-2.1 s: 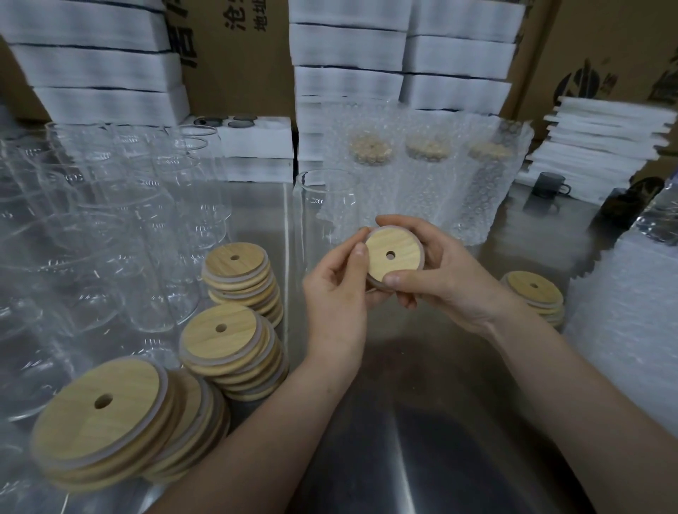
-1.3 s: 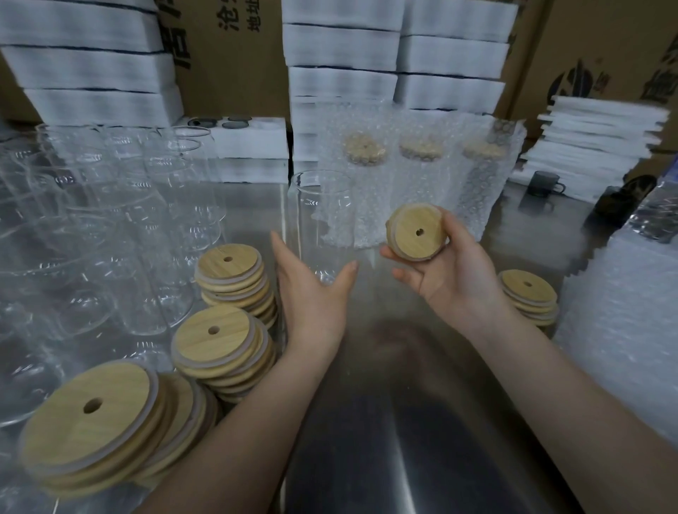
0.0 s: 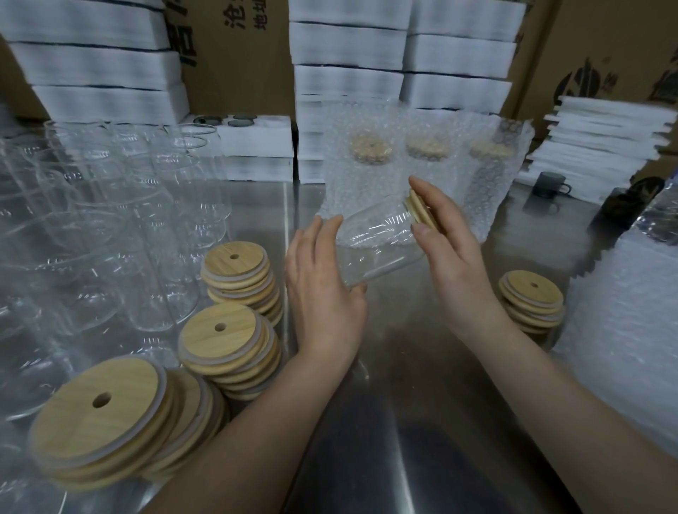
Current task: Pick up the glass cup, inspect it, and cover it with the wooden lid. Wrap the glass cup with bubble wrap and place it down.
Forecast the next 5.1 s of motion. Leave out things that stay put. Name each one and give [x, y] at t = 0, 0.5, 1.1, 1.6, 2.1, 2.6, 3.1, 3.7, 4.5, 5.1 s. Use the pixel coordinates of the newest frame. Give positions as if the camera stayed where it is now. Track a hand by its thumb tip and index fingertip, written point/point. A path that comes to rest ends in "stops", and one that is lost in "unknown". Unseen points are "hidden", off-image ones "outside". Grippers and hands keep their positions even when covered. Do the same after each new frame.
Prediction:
round wooden lid: [422, 212] [426, 210] [422, 215] [418, 214] [348, 178] [332, 178] stops
clear glass cup: [375, 241] [380, 241] [380, 244] [379, 243] [344, 235] [330, 234] stops
bubble wrap pouch: hidden hidden hidden hidden [634, 303] [634, 303] [599, 332] [592, 295] [432, 283] [423, 317]
left hand: [359, 285]/[333, 218] [367, 289]/[339, 221] [365, 288]/[340, 219] [368, 288]/[340, 221] [375, 264]/[313, 228] [357, 262]/[289, 225] [353, 259]/[304, 196] [426, 305]/[444, 290] [455, 321]/[448, 272] [403, 269]/[394, 266]
right hand: [412, 226]/[408, 182] [418, 224]/[413, 177] [433, 212]/[421, 175] [427, 211]/[414, 173] [502, 226]/[519, 192] [577, 271]/[589, 247] [571, 274]/[588, 253] [586, 209]/[604, 158] [436, 223]/[445, 202] [387, 288]/[382, 262]

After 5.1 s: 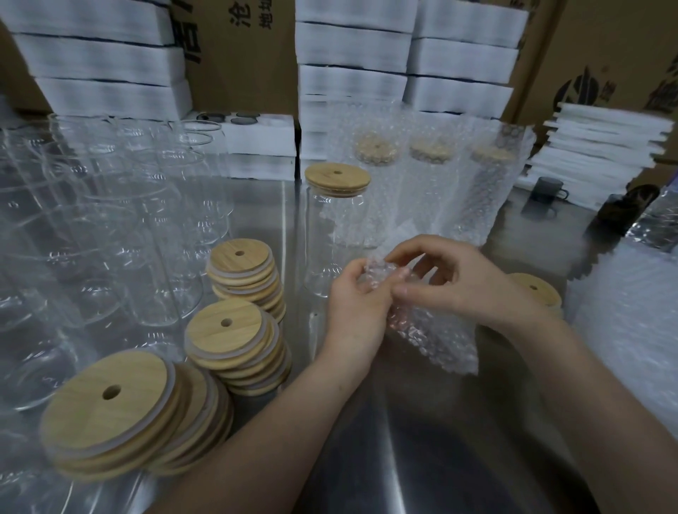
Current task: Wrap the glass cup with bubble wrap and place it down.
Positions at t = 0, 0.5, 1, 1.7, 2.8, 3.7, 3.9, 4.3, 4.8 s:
round wooden lid: [338, 177] [338, 177] [338, 177] [338, 177] [487, 131] [535, 154] [516, 162] [542, 164] [538, 159]
clear glass cup: [335, 237] [335, 237] [335, 237] [335, 237] [401, 193] [460, 220] [455, 223] [467, 211] [461, 218]
bubble wrap pouch: [429, 316] [420, 296] [420, 304] [421, 291] [424, 292] [427, 291] [420, 289] [424, 280] [424, 281]
left hand: [406, 269]/[397, 266] [410, 291]/[400, 249] [388, 282]/[402, 260] [386, 286]/[388, 252] [387, 258]/[389, 301] [372, 252]/[364, 273] [368, 239]/[370, 271] [460, 310]/[384, 208] [447, 282]/[371, 238]
right hand: [390, 288]/[386, 261] [421, 286]/[383, 254] [394, 291]/[384, 249] [432, 252]/[402, 236] [433, 166]/[473, 132] [476, 194]/[542, 147] [458, 205]/[524, 155] [494, 180]/[550, 159] [480, 185]/[547, 155]

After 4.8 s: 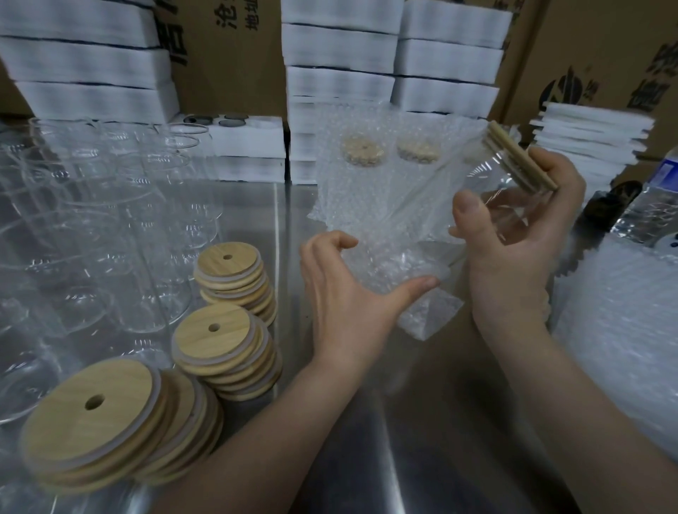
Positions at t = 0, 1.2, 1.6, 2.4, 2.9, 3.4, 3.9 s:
round wooden lid: [520, 158] [415, 191] [482, 163] [418, 190] [397, 192] [377, 195] [396, 200]
clear glass cup: [445, 217] [395, 247] [421, 226] [393, 243] [380, 244] [375, 258] [388, 261]
bubble wrap pouch: [408, 281] [384, 275] [400, 247] [385, 256] [377, 255] [375, 271] [392, 266]
left hand: [435, 282]/[359, 239] [430, 279]/[346, 195] [424, 294]/[353, 219] [418, 278]/[354, 217] [420, 273]/[350, 209] [400, 271]/[343, 216] [414, 274]/[361, 218]
right hand: [464, 184]/[529, 154] [382, 243]/[424, 174] [431, 208]/[491, 153] [381, 246]/[430, 175] [410, 220]/[413, 167] [421, 231]/[423, 203] [474, 195]/[466, 172]

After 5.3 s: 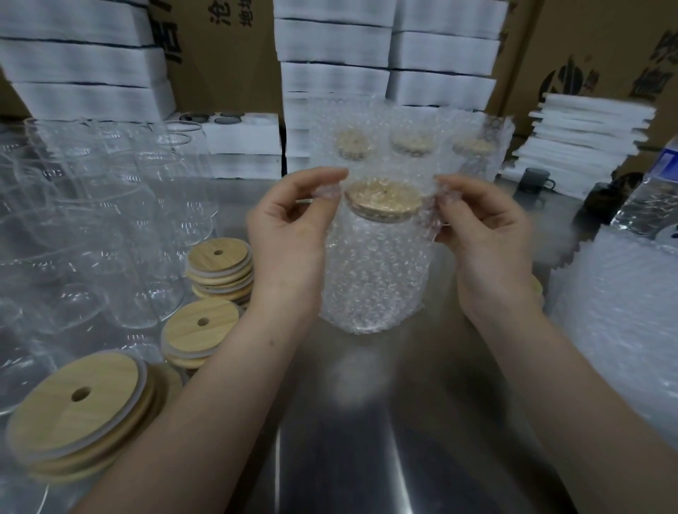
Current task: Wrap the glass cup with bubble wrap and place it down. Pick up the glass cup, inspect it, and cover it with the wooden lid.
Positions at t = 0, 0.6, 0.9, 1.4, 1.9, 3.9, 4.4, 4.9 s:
round wooden lid: [382, 198] [379, 190] [388, 188] [425, 182] [515, 163] [493, 159] stops
clear glass cup: [376, 263] [373, 257] [375, 254] [404, 241] [480, 215] [475, 209] stops
bubble wrap pouch: [376, 260] [373, 254] [375, 251] [403, 238] [474, 213] [477, 203] stops
clear glass cup: [61, 288] [61, 288] [61, 288] [61, 288] [61, 288] [52, 289] [47, 259] [246, 126]
left hand: [336, 193]/[343, 174] [333, 230]/[344, 195] [325, 236]/[356, 205] [382, 277]/[377, 220] [369, 284]/[389, 279] unknown
right hand: [440, 192]/[438, 176] [404, 203]/[406, 203] [336, 244]/[408, 183] [373, 214]/[446, 177] [462, 182]/[533, 174] [71, 274]/[69, 240] [68, 270]/[99, 226] [317, 73]/[330, 78]

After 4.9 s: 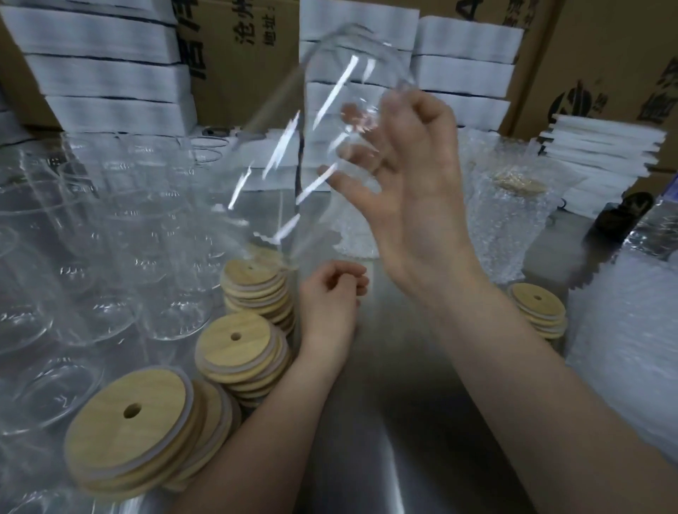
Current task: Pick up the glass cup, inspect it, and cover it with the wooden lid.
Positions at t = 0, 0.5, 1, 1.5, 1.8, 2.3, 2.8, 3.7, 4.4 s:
clear glass cup: [302, 154] [425, 274] [413, 281] [399, 276] [389, 271] [394, 272] [391, 273] [400, 274] [397, 277]
left hand: [344, 281]/[364, 274] [345, 280]/[364, 272] [370, 254]/[378, 251] [420, 285]/[378, 238] [390, 260]/[378, 252] [373, 254]/[371, 224] [410, 282]/[369, 223] [379, 254]/[380, 227] [412, 288]/[388, 249]
right hand: [373, 108]/[382, 110] [469, 220]/[452, 221] [448, 226]/[423, 230] [426, 230]/[423, 210] [420, 232]/[404, 213] [420, 231]/[402, 224] [425, 234]/[406, 225] [433, 232]/[387, 249] [437, 229]/[398, 239]

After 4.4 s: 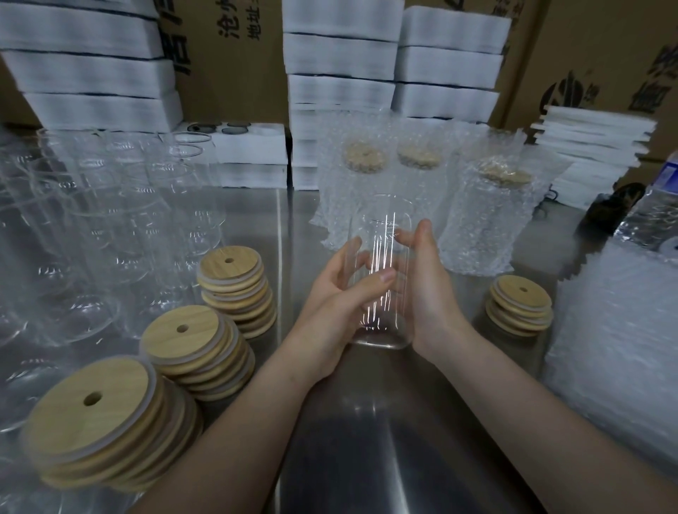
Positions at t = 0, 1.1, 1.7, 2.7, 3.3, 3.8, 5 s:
clear glass cup: [381, 271] [387, 267] [385, 268] [389, 275] [387, 267] [384, 265] [376, 254]
left hand: [393, 281]/[372, 243] [357, 254]/[361, 224] [394, 264]/[371, 240] [401, 288]/[372, 226] [392, 306]/[381, 219] [381, 298]/[369, 224] [390, 297]/[349, 214]
right hand: [420, 222]/[382, 233] [430, 221]/[385, 232] [431, 218]/[398, 225] [412, 208]/[391, 208] [417, 222]/[413, 213] [422, 214]/[410, 220] [400, 239]/[411, 183]

